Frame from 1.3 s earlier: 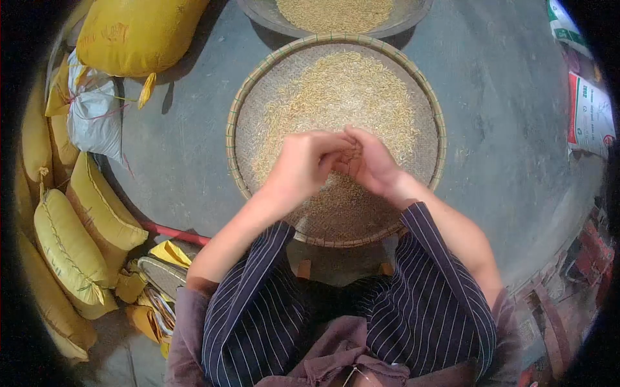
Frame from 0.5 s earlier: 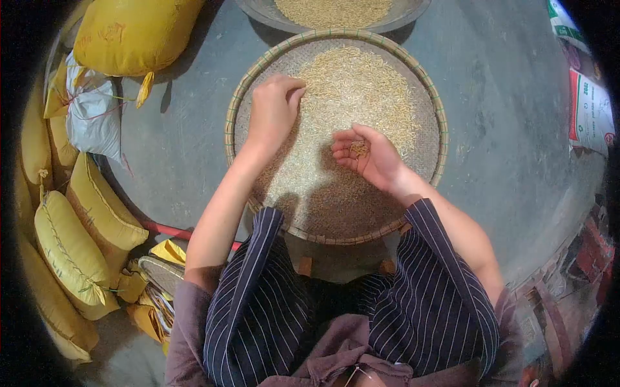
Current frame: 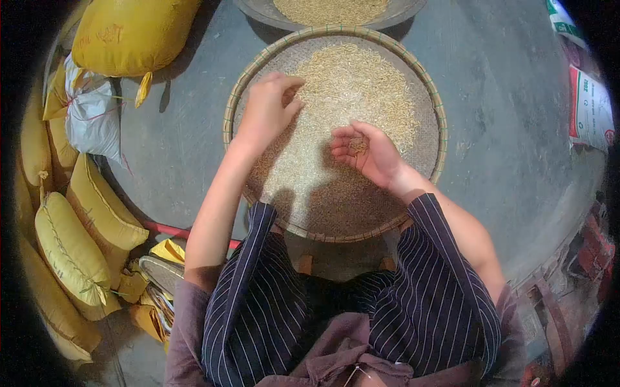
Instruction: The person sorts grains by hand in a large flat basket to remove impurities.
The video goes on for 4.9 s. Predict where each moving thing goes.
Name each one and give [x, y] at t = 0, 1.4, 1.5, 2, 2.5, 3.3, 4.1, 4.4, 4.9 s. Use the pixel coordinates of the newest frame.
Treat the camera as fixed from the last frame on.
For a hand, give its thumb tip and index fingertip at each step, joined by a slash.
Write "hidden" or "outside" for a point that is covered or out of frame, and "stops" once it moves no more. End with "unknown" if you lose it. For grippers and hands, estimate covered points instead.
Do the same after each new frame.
small handful of grains: [357, 146] [352, 146] [354, 150] [354, 153] [353, 153] [350, 159] [355, 157] stops
left hand: [296, 97]/[300, 83] [311, 117]/[316, 111] [333, 147]/[338, 137] [282, 106]/[278, 98] [293, 96]/[289, 90] [340, 169]/[347, 162] [313, 84]/[306, 66] [307, 77]/[303, 67] [308, 101]/[310, 94]
right hand: [356, 120]/[333, 133] [353, 118]/[330, 132] [351, 122]/[330, 134] [350, 127]/[328, 144] [351, 125]/[327, 143] [340, 134]/[321, 148] [348, 135]/[330, 150] [348, 132]/[328, 147] [347, 130]/[329, 145]

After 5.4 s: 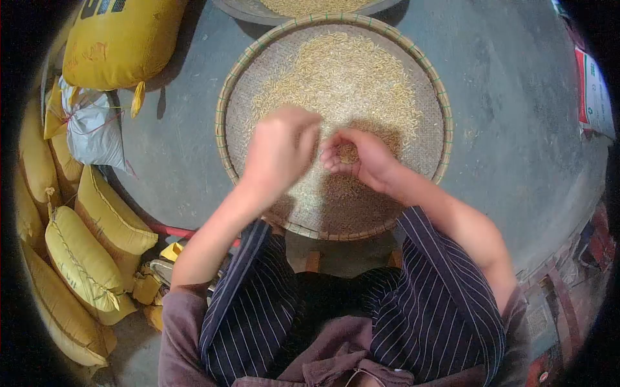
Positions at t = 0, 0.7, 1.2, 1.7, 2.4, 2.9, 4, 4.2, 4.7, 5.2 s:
small handful of grains: [347, 152] [350, 152] [344, 166] [346, 162] stops
left hand: [316, 130]/[314, 119] [286, 82]/[284, 77] [330, 174]/[337, 165] [246, 149]/[236, 136] [261, 116]/[251, 106] [260, 85]/[254, 75] [263, 101]/[252, 90] [270, 96]/[263, 89] [267, 97]/[265, 91] [259, 103]/[259, 99]
right hand: [338, 131]/[323, 147] [340, 131]/[324, 147] [333, 141]/[321, 154] [333, 141]/[322, 160] [333, 140]/[320, 159] stops

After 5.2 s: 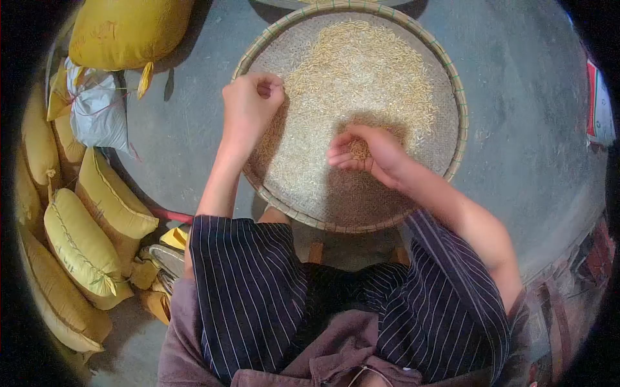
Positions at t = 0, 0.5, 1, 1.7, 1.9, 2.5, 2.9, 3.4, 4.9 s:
round woven bamboo basket: [349, 117] [349, 117] [349, 117] [349, 117] [349, 117] [349, 117] [349, 117] [349, 117] [327, 115]
small handful of grains: [358, 149] [355, 164] [358, 153] [358, 154] [359, 152] [359, 150] [354, 151] [356, 144] hidden
left hand: [275, 86]/[274, 83] [348, 157]/[350, 150] [284, 105]/[280, 86] [281, 93]/[279, 84] [282, 90]/[280, 83] [282, 88]/[281, 84] [302, 117]/[306, 116] [343, 158]/[341, 142] [215, 140]/[220, 141]
right hand: [348, 126]/[334, 144] [339, 139]/[329, 153] [346, 133]/[337, 150] [349, 127]/[336, 149] [349, 127]/[336, 148] [350, 127]/[335, 147] [344, 127]/[329, 146] [348, 122]/[336, 135] [451, 103]/[460, 108]

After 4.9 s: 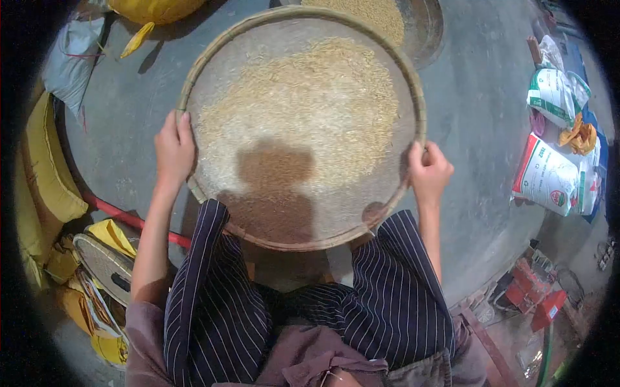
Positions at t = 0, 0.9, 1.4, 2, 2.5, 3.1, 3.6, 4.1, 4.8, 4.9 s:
round woven bamboo basket: [302, 129] [310, 138] stops
left hand: [188, 116]/[189, 120] [214, 108]/[209, 114] [213, 136]/[196, 142] [269, 97]/[265, 71] [279, 95]/[274, 76] [275, 86]/[274, 83] [295, 145]/[297, 144] [285, 89]/[287, 66] [302, 78]/[302, 71] [301, 77]/[300, 72]
right hand: [416, 143]/[421, 149] [408, 162]/[412, 162] [350, 134]/[356, 117] [286, 79]/[286, 72] [331, 70]/[332, 63] [339, 83]/[339, 81] [309, 116]/[281, 133] [305, 136]/[290, 151] [302, 141]/[288, 158] [303, 139]/[289, 157]

